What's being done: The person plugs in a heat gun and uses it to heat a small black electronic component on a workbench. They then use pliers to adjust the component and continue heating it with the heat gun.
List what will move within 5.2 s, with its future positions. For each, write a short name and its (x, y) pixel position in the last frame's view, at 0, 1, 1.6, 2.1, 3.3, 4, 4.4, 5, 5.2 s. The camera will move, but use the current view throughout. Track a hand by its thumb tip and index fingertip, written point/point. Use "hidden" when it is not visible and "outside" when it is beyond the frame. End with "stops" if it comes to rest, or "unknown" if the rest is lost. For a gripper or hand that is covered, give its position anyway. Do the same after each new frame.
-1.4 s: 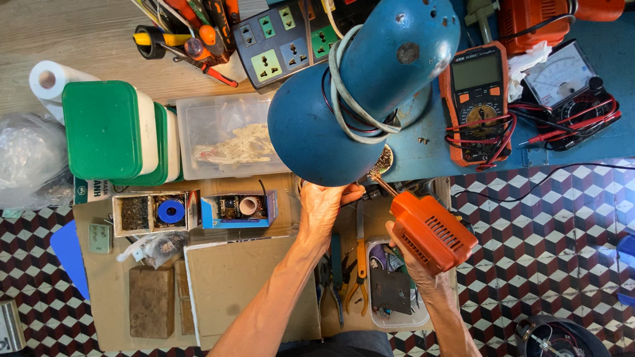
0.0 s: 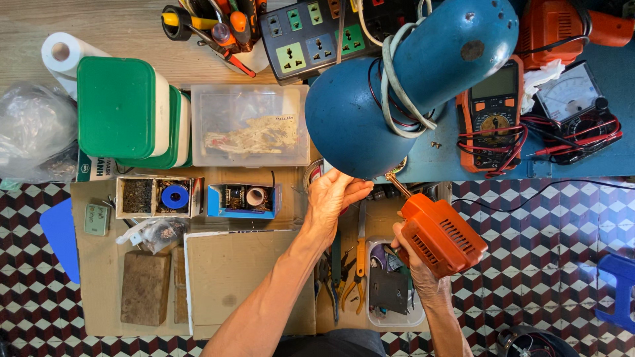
orange soldering gun: (442, 234) (446, 243) (409, 278) (408, 285) (399, 282) stops
small black electronic component: hidden hidden (312, 244) (288, 271) (288, 272) (332, 226) (344, 209) stops
orange-handled pliers: (354, 289) (354, 289) (354, 289) (354, 289) (350, 277) (410, 322) (415, 250) (388, 232) (392, 234)
left hand: (352, 166)/(363, 170) (358, 171)/(364, 163) (309, 259)/(304, 239) (287, 287)/(285, 263) (284, 287)/(286, 258) (328, 243)/(328, 210) (340, 224)/(337, 189) (347, 228)/(351, 199) (341, 225)/(343, 197)
right hand: (398, 230)/(399, 235) (421, 242)/(430, 240) (428, 290)/(438, 264) (419, 287)/(435, 261) (346, 287)/(352, 288) (394, 325)/(383, 312) (398, 254)/(397, 217) (390, 242)/(392, 212) (391, 242)/(395, 213)

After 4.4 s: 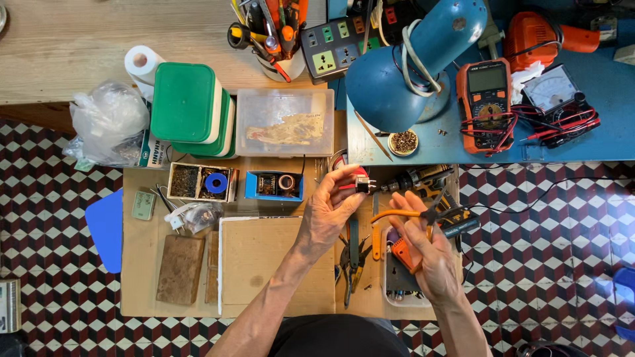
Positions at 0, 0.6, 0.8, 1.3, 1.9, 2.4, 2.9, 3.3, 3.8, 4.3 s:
small black electronic component: (364, 184) (370, 188) (366, 186) (364, 186) (364, 188) (366, 189) (363, 188) (357, 186) (358, 189) (348, 184)
orange-handled pliers: (425, 215) (402, 201) (405, 201) (389, 204) (391, 207) (391, 209) (390, 208) (368, 243) (371, 256) (371, 256)
left hand: (361, 196)/(359, 169) (367, 200)/(370, 177) (361, 198)/(363, 176) (360, 194)/(361, 180) (361, 196)/(363, 181) (362, 197)/(365, 181) (359, 196)/(361, 184) (343, 184)/(356, 184) (347, 187)/(358, 187) (337, 186)/(346, 179)
right hand: (411, 224)/(409, 197) (403, 216)/(404, 191) (405, 216)/(407, 191) (395, 222)/(392, 191) (390, 221)/(389, 198) (388, 222)/(388, 204) (389, 221)/(388, 199) (363, 249)/(369, 251) (428, 230)/(429, 221) (433, 171)/(446, 160)

